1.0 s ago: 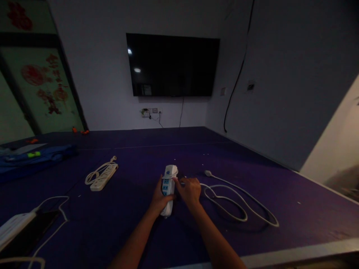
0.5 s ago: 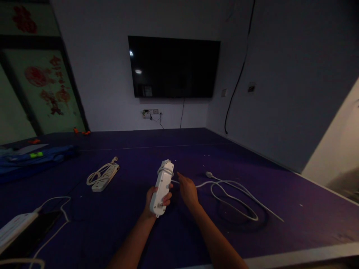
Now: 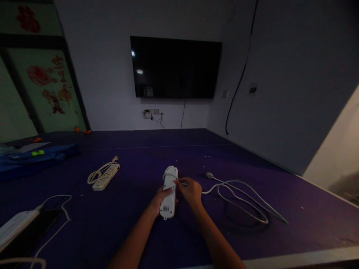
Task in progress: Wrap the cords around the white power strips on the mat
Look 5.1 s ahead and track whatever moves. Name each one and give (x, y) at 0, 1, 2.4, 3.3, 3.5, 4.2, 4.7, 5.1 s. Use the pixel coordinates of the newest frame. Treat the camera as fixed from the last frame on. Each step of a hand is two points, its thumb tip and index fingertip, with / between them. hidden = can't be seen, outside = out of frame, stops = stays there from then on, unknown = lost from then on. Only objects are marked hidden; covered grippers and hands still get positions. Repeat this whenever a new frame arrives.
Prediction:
white power strip with blue sockets and cord: (169, 192) (165, 190) (167, 195) (157, 183) (157, 182) (150, 182) (137, 189) (131, 190)
right hand: (176, 179)/(179, 181) (175, 182)/(172, 185) (182, 181)/(176, 178) (189, 179)/(186, 175) (186, 179)/(184, 174) (187, 177)/(184, 172) (192, 187)/(193, 183) (196, 182)/(193, 178)

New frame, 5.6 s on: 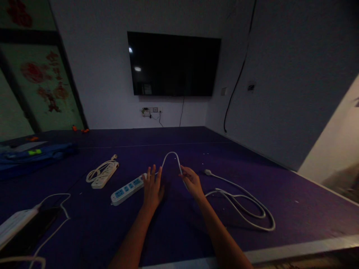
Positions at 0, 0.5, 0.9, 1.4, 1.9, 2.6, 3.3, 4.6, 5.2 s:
left hand: (161, 185)/(161, 169) (178, 194)/(176, 179) (148, 174)/(157, 183) (125, 185)/(137, 175) (123, 181)/(135, 181) (129, 180)/(142, 181) (150, 172)/(158, 177) (164, 145)/(162, 152) (112, 136)/(123, 145)
right hand: (182, 175)/(178, 167) (173, 184)/(168, 187) (187, 171)/(189, 167) (191, 169)/(192, 178) unknown

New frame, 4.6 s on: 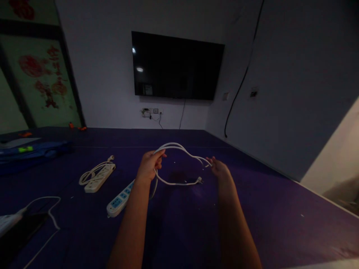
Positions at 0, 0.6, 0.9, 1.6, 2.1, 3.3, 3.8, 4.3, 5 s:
white power strip with blue sockets and cord: (126, 197) (130, 193) (129, 194) (131, 196) (174, 191) (183, 188) (179, 187) (172, 183) (166, 190)
left hand: (166, 150)/(163, 157) (110, 138)/(122, 149) (101, 137)/(120, 151) (110, 139)/(130, 154) (101, 141)/(105, 147) unknown
right hand: (209, 156)/(211, 158) (163, 184)/(162, 178) (157, 166)/(156, 169) (138, 176)/(138, 179) (186, 156)/(182, 157) (195, 167)/(197, 164) (187, 170)/(184, 170) (182, 157)/(179, 156) (175, 163)/(169, 160)

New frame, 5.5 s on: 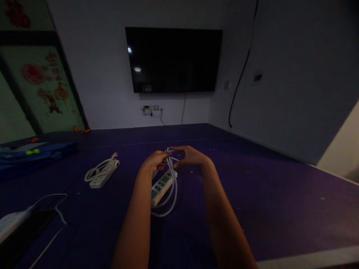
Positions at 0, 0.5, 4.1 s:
left hand: (174, 153)/(168, 157) (172, 148)/(170, 153) (157, 147)/(159, 150)
right hand: (174, 166)/(168, 148) (171, 150)/(170, 149) (174, 161)/(175, 166)

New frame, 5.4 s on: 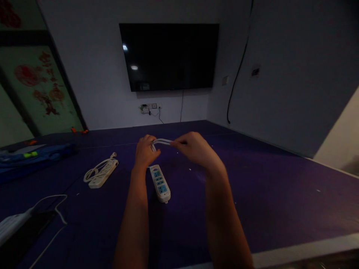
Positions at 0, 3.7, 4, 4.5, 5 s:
white power strip with blue sockets and cord: (160, 184) (122, 175) (126, 171) stops
left hand: (158, 152)/(157, 145) (140, 149)/(142, 153) (169, 171)/(169, 163) (170, 183)/(172, 180) (169, 183)/(171, 182)
right hand: (172, 145)/(174, 152) (150, 164)/(150, 162) (174, 178)/(168, 176) (175, 186)/(167, 184) (176, 185)/(169, 184)

